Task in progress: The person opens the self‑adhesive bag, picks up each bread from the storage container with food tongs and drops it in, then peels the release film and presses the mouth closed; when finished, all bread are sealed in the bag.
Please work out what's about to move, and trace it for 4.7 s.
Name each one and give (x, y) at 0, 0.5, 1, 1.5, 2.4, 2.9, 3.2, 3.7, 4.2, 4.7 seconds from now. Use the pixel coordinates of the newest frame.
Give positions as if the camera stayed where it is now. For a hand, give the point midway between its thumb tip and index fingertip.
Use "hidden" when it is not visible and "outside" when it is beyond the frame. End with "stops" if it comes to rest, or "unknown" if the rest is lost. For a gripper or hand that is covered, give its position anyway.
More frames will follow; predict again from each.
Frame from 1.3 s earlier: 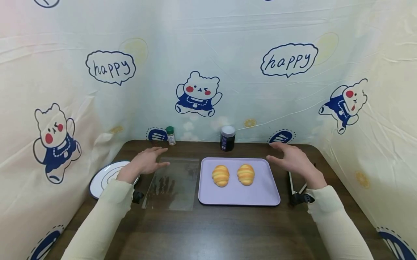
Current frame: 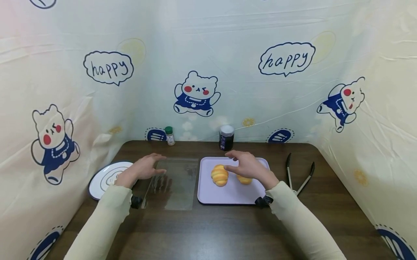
left hand: (160, 164) (159, 167) (158, 169) (159, 172) (157, 177) stops
right hand: (219, 163) (203, 169) (190, 173) (184, 178) (185, 183) stops

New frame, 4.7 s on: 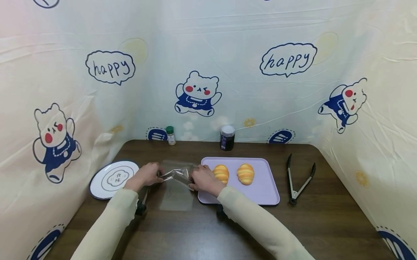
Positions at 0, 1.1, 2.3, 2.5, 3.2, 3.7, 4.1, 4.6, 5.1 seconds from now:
clear plastic self-adhesive bag: (173, 184) (177, 176) (189, 176) (189, 176) (191, 179) stops
left hand: (157, 179) (160, 163) (176, 165) (176, 165) (194, 162) (198, 163) (197, 165) stops
right hand: (185, 185) (201, 166) (202, 168) (202, 167) stops

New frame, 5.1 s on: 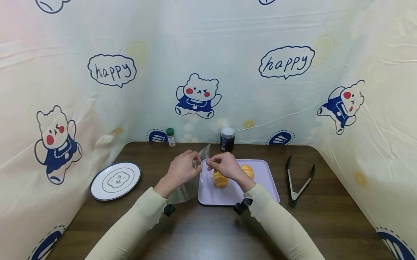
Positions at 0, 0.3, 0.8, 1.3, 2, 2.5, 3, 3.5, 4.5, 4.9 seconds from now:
clear plastic self-adhesive bag: (192, 181) (193, 179) (196, 171) (196, 171) (196, 171) (195, 169) (191, 166) (186, 166) (196, 173) (200, 172)
left hand: (194, 166) (195, 162) (190, 161) (188, 164) (186, 164) (186, 167) (181, 162) (170, 163) (188, 169) (200, 170)
right hand: (201, 165) (201, 165) (203, 165) (204, 166) (204, 167) (205, 168) (203, 168) (203, 170) (206, 172) (209, 170)

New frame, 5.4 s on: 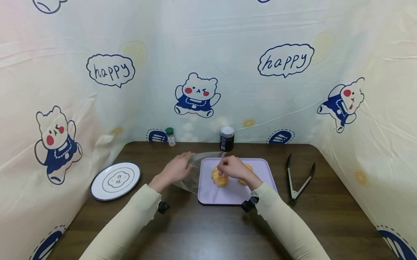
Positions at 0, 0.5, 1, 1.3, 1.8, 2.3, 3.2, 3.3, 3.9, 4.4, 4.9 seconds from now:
left hand: (188, 160) (181, 178) (176, 175) (194, 169) (207, 168) (205, 168) (199, 169) (198, 168) (195, 168) (198, 170) (199, 170)

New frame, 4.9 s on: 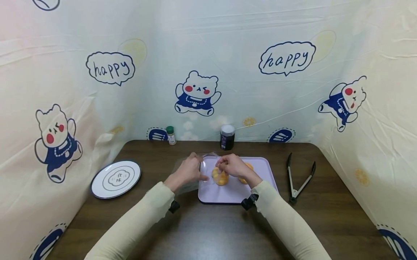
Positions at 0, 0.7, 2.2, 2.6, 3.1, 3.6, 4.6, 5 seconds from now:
black-tipped metal food tongs: (298, 178) (298, 178) (298, 178) (298, 178) (298, 176) (298, 171) (282, 164) (267, 166)
right hand: (212, 166) (235, 163) (295, 181) (291, 186) (295, 183) (299, 183) (284, 168) (269, 169)

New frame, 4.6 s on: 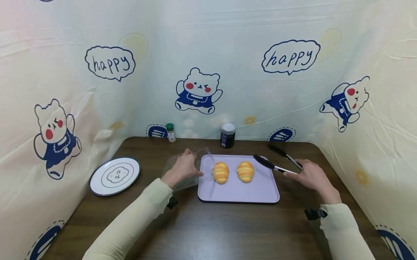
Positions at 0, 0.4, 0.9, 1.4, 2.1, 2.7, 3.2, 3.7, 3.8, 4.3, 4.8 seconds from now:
black-tipped metal food tongs: (283, 164) (268, 166) (254, 171) (246, 173) (249, 169) (249, 165) (240, 167) (236, 166) stops
small golden croissant bread: (221, 173) (221, 173) (221, 173) (221, 172) (222, 167) (218, 162) (209, 166) stops
right hand: (285, 168) (269, 169) (254, 172) (245, 174) (249, 171) (251, 167) (242, 167) (238, 167) (238, 166) (238, 167) (235, 168)

